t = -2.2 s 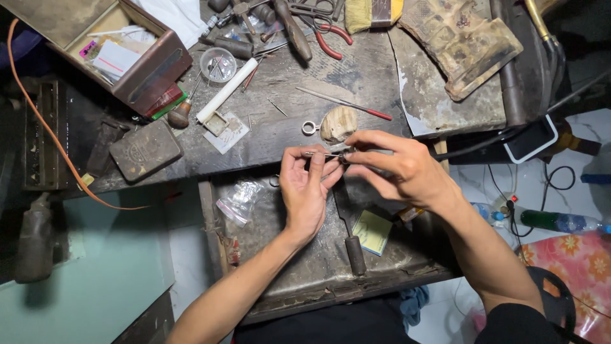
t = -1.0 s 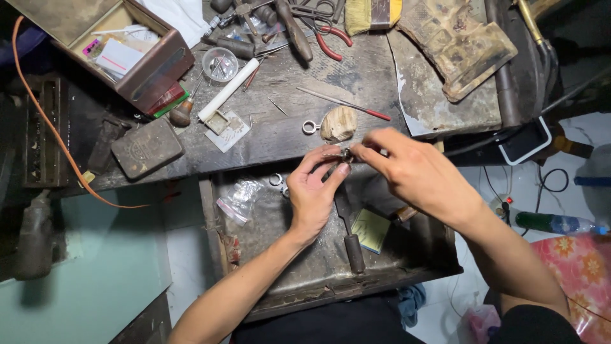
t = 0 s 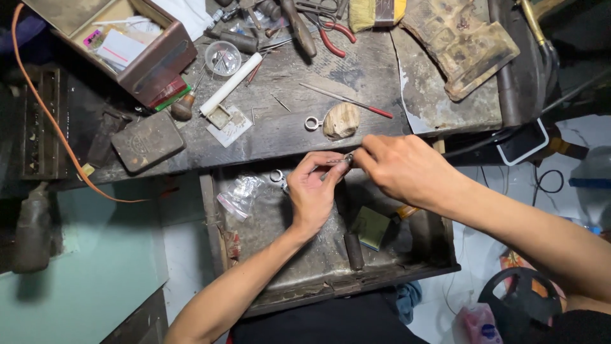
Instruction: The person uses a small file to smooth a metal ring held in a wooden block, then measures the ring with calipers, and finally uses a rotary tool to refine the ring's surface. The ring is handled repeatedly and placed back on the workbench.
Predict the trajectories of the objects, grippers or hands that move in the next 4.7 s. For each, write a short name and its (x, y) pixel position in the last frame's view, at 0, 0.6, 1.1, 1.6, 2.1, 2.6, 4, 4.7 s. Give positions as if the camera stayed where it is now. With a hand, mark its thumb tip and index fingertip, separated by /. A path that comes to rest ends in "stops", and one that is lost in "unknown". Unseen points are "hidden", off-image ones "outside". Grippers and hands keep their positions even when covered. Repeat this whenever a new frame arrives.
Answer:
silver rotary tool handpiece with black cable: (352, 160) (361, 160) (363, 164) (362, 162) (361, 163) (360, 162) stops
small metal chuck key: (349, 157) (357, 154) (356, 157) (356, 157) hidden hidden (355, 54) (355, 54)
left hand: (346, 163)/(339, 161) (353, 160)/(346, 162) (354, 166)/(347, 162) (354, 163)/(346, 164) (352, 163)/(341, 166) (350, 162)/(340, 167) (315, 128)/(321, 117) (326, 118)/(314, 110)
right hand: (369, 159)/(372, 160) (382, 156)/(378, 159) (381, 156)/(378, 164) (378, 156)/(375, 166) (366, 154)/(371, 164) (358, 157)/(366, 163) (377, 155)/(366, 158) (371, 163)/(372, 168)

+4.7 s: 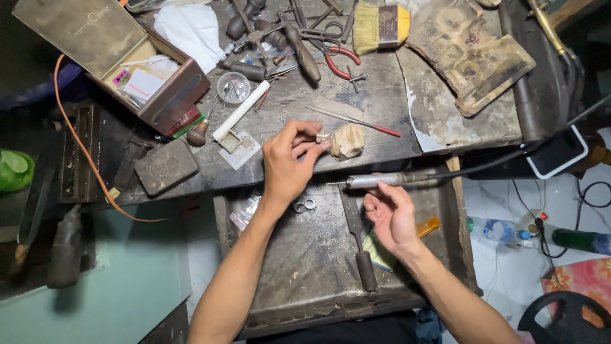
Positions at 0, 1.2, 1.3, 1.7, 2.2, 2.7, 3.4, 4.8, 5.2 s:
silver ring: (322, 139) (326, 136) (327, 134) (328, 134) (330, 137) (329, 139) (327, 140) (321, 138) (338, 130)
silver rotary tool handpiece with black cable: (374, 181) (385, 194) (385, 192) (385, 191) (383, 191) (383, 190) (373, 190) (365, 188) (365, 188)
jeweler's saw with wooden handle: (288, 30) (288, 30) (288, 30) (288, 30) (288, 30) (288, 30) (288, 30) (326, 33) (424, 112)
left hand: (328, 144)/(316, 136) (326, 142)/(326, 129) (324, 141)/(325, 126) (325, 142)/(320, 116) (325, 144)/(318, 115) (324, 145)/(319, 113) (330, 146)/(332, 127) (323, 146)/(323, 131) (337, 135)/(333, 132)
right hand: (381, 184)/(382, 189) (379, 194)/(384, 185) (378, 193)/(382, 184) (378, 191)/(380, 183) (378, 192)/(379, 184) (377, 190)/(378, 181) (371, 204)/(372, 193) (340, 38)/(336, 37) (408, 168)/(404, 134)

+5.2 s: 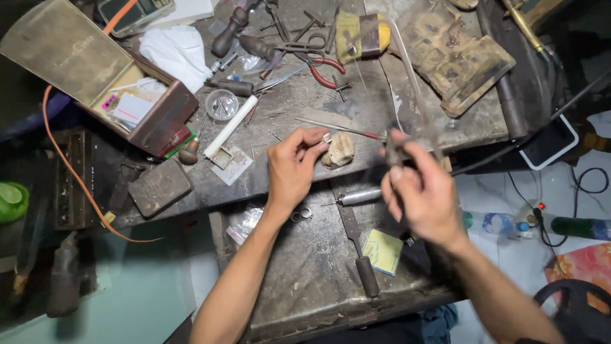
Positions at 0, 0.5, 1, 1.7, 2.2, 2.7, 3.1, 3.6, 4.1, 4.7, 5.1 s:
jeweler's saw with wooden handle: (406, 119) (355, 155) (334, 153) (326, 152) (324, 156) (323, 157) (323, 157) (323, 158) (326, 165) (373, 158) (376, 157)
left hand: (327, 144)/(322, 140) (326, 136)/(323, 138) (326, 134)/(322, 142) (320, 137)/(325, 141) (312, 139)/(322, 138) (311, 140)/(323, 139) (315, 137)/(325, 135) (312, 140)/(324, 135) (314, 140)/(326, 135) (327, 134)/(324, 136) (328, 136)/(324, 113)
right hand: (397, 171)/(391, 138) (363, 196)/(358, 185) (354, 191)/(349, 175) (352, 189)/(346, 174) (350, 190)/(345, 174) (350, 188)/(344, 172) (350, 187)/(346, 173) (350, 188)/(345, 174) (353, 196)/(350, 182) (376, 197)/(373, 188) (375, 197)/(371, 185)

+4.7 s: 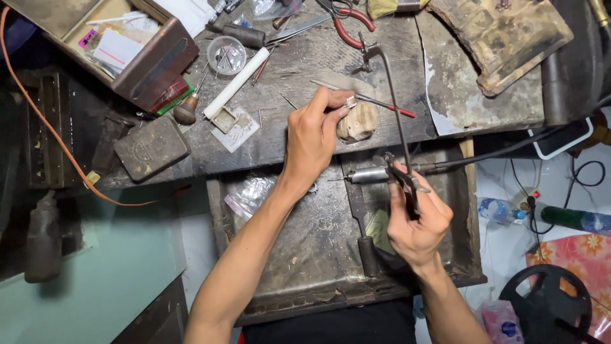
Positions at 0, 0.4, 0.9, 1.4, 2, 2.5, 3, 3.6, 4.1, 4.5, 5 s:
jeweler's saw with wooden handle: (403, 139) (406, 137) (405, 135) (392, 130) (369, 129) (362, 131) (356, 132) (346, 133) (345, 140) (358, 148) (348, 129)
left hand: (348, 104)/(344, 106) (349, 107)/(349, 78) (355, 110)/(352, 83) (356, 117)/(350, 103) (353, 110)/(348, 108) (348, 107)/(341, 114) (345, 109)/(339, 114) (341, 107)/(345, 112) (335, 106)/(342, 107) (344, 107)/(339, 114) (345, 108)/(344, 115)
right hand: (396, 182)/(394, 172) (395, 181)/(392, 167) (395, 179)/(393, 164) (385, 172)/(382, 159) (377, 171)/(374, 158) (372, 169)/(367, 155) (372, 170)/(370, 156) (369, 170)/(367, 155) (372, 179)/(371, 164) (377, 186)/(373, 170) (370, 170)/(367, 155)

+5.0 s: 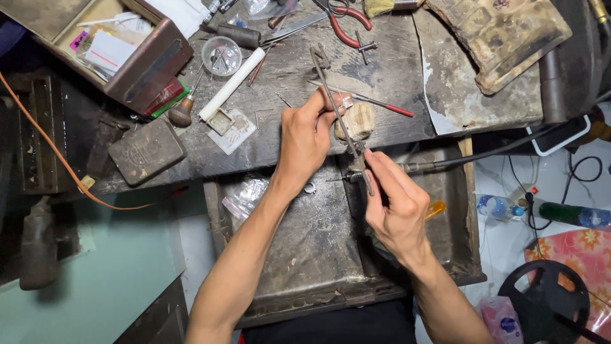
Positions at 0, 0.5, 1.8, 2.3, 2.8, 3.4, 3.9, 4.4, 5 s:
silver rotary tool handpiece with black cable: (361, 174) (361, 174) (361, 174) (361, 174) (361, 174) (361, 174) (361, 174) (377, 174) (393, 192)
jeweler's saw with wooden handle: (345, 130) (345, 130) (335, 143) (364, 160) (435, 104) (424, 46) stops
left hand: (341, 109)/(341, 116) (337, 108)/(346, 104) (339, 110)/(342, 111) (337, 109)/(337, 113) (343, 113)/(337, 97) (347, 117)/(342, 95) (346, 120)/(338, 91) (344, 115)/(343, 99) (345, 116)/(349, 105)
right hand: (367, 171)/(364, 156) (368, 171)/(364, 154) (371, 179)/(365, 163) (379, 196)/(377, 180) (437, 132)/(457, 112) (440, 61)/(447, 38) (466, 80)/(464, 68) (397, 173)/(399, 161) (410, 178)/(425, 166)

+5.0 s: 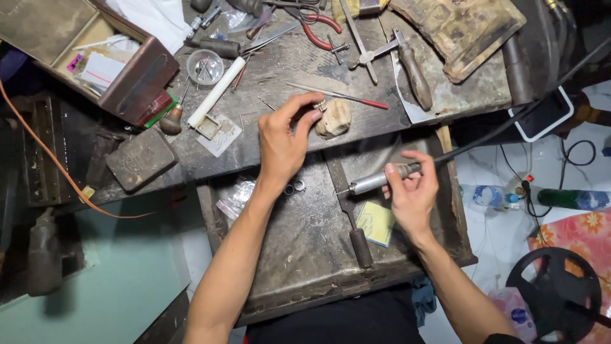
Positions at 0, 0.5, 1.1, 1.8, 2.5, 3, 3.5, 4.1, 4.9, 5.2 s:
silver ring: (321, 106) (320, 104) (308, 97) (309, 95) (337, 97) stops
engraving tool with dark rounded handle: (245, 5) (245, 5) (245, 5) outside (373, 58) (371, 102) (368, 104) (367, 104) (362, 102) (362, 104)
left hand: (321, 111)/(322, 101) (314, 106)/(322, 97) (315, 112)/(309, 87) (303, 103)/(304, 85) (329, 101)/(338, 92) (335, 96)/(336, 93) stops
right hand: (391, 167)/(405, 154) (381, 174)/(390, 156) (365, 106)/(372, 96) outside (358, 61)/(360, 66) (360, 110)/(352, 98) (358, 108)/(359, 109) (357, 105)/(365, 113) (359, 113)/(368, 116) (358, 111)/(369, 113)

